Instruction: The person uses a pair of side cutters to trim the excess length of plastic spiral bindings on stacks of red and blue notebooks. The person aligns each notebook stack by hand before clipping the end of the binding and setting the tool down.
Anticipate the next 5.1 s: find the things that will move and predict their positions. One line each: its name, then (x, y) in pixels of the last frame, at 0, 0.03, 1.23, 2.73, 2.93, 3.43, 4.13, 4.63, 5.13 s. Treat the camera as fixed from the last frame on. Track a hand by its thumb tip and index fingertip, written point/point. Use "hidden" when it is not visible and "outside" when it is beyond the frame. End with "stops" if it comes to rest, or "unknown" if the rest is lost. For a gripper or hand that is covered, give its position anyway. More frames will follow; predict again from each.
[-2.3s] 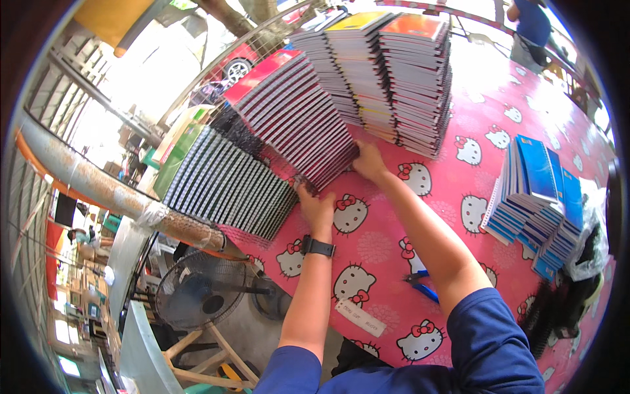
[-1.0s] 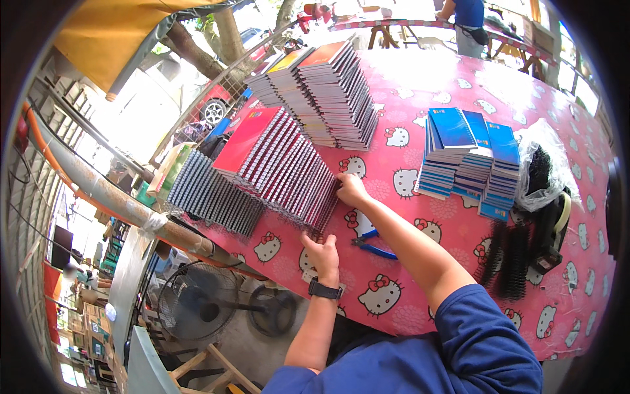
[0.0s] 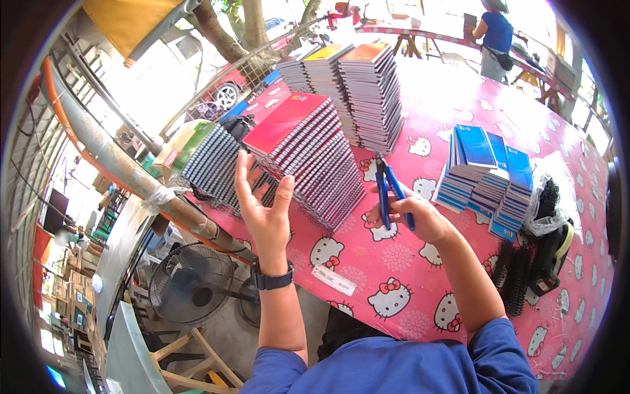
blue-handled side cutters: (387, 184) (383, 185) (308, 173) (312, 180) (311, 181) (314, 183) (315, 190) (316, 195) (327, 195)
left hand: (285, 179)/(243, 156) (284, 177)/(246, 153) (272, 176)/(261, 165) (264, 183)/(270, 178) (266, 181)/(271, 179) (260, 181)/(270, 183) (259, 181)/(269, 184) unknown
right hand: (391, 209)/(377, 197) (384, 207)/(369, 194) (322, 192)/(333, 174) (329, 198)/(333, 169) (326, 198)/(332, 176) (326, 201)/(336, 176) (325, 209)/(336, 190) (327, 216)/(336, 196) (337, 213)/(344, 191)

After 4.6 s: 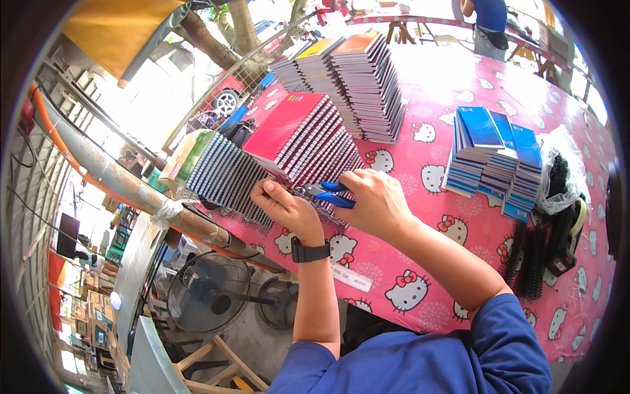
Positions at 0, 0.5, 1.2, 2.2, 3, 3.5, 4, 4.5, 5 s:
blue-handled side cutters: (325, 192) (336, 191) (327, 199) (343, 198) (345, 205) (356, 204) (401, 192) (392, 193) (359, 217)
bunch of black spiral offcuts: hidden (273, 198) (301, 200) (305, 202) (303, 204) (292, 206) (439, 231) hidden hidden
right hand: (338, 213)/(346, 191) (348, 209)/(353, 185) (341, 214)/(350, 194) (353, 215)/(360, 195) (357, 220)/(363, 205) (368, 215)/(375, 205) (396, 201)/(400, 198) (390, 199)/(387, 198) (371, 229)/(371, 210)

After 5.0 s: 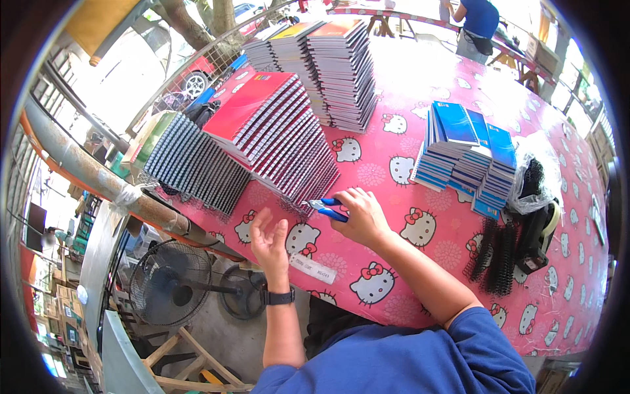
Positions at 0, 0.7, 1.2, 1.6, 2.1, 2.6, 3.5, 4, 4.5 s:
left hand: (282, 220)/(269, 211) (287, 204)/(278, 197) (285, 205)/(275, 199) (273, 207)/(266, 201) (287, 205)/(282, 204) (279, 210)/(273, 206) (295, 211)/(289, 208) (295, 214)/(286, 211) (303, 215)/(297, 212)
right hand: (337, 219)/(337, 200) (326, 214)/(330, 198) (327, 209)/(335, 196) (329, 216)/(333, 199) (330, 219)/(335, 206) (333, 219)/(338, 206) (336, 223)/(341, 211) (338, 222)/(343, 211) (335, 226)/(339, 208)

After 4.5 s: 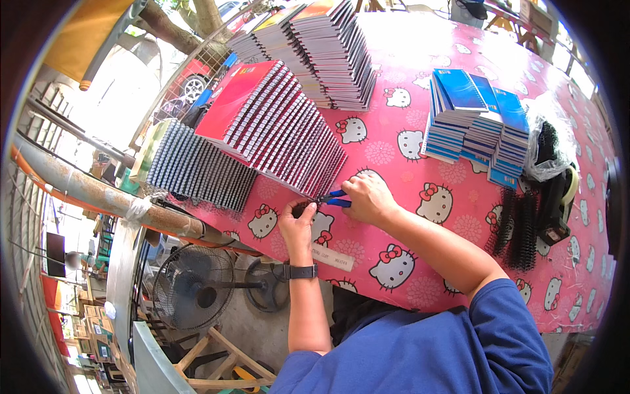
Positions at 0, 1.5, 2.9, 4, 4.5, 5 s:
blue-handled side cutters: (334, 198) (338, 196) (374, 190) (387, 204) (382, 215) (369, 214)
bunch of black spiral offcuts: (300, 209) (301, 211) (331, 213) hidden hidden hidden
left hand: (312, 204)/(305, 201) (313, 204)/(306, 206) (348, 212)/(341, 203) (365, 175)/(365, 156) (359, 189)/(360, 176) (350, 193)/(350, 178)
right hand: (346, 211)/(348, 192) (354, 205)/(355, 194) (377, 203)/(381, 181) (404, 200)/(356, 222) (394, 202)/(353, 232) (376, 210)/(341, 230)

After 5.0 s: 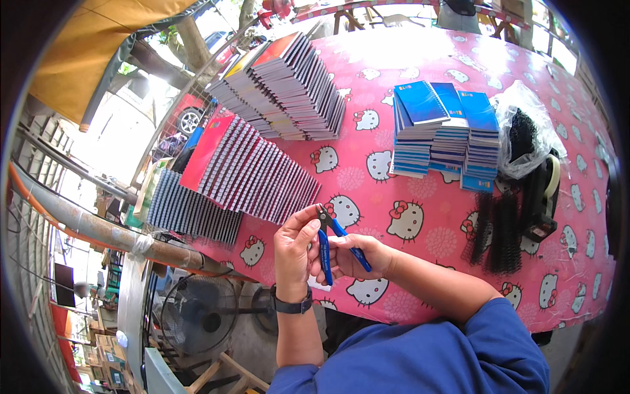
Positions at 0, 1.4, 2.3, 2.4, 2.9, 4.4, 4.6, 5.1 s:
left hand: (314, 222)/(315, 208) (310, 223)/(314, 218) (310, 226)/(313, 221) (309, 226)/(313, 221) (306, 242)/(304, 226) (304, 244)/(303, 243) stops
right hand: (338, 235)/(310, 256) (337, 231)/(312, 262) (335, 236)/(320, 264) (335, 236)/(320, 264) (340, 243)/(342, 219) (336, 244)/(339, 217) (336, 246)/(339, 221) (336, 248)/(342, 226)

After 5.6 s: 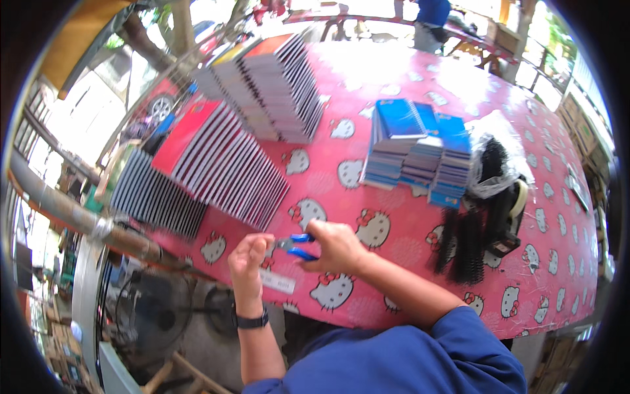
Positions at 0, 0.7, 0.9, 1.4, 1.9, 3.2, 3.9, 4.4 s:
blue-handled side cutters: (294, 245) (295, 247) (294, 248) (295, 248) (297, 250) (299, 258) (297, 268) (283, 221)
left hand: (267, 243)/(269, 239) (269, 243)/(270, 240) (268, 244)/(270, 242) (268, 248)/(269, 243) (273, 246)/(271, 240) (277, 253)/(271, 248) (276, 258)/(272, 255) (168, 218)/(155, 194)
right hand: (301, 263)/(314, 237) (299, 265)/(314, 242) (298, 266)/(314, 244) (301, 269)/(312, 247) (308, 265)/(304, 247) (315, 265)/(306, 259) (312, 279)/(301, 276) (297, 235)/(292, 224)

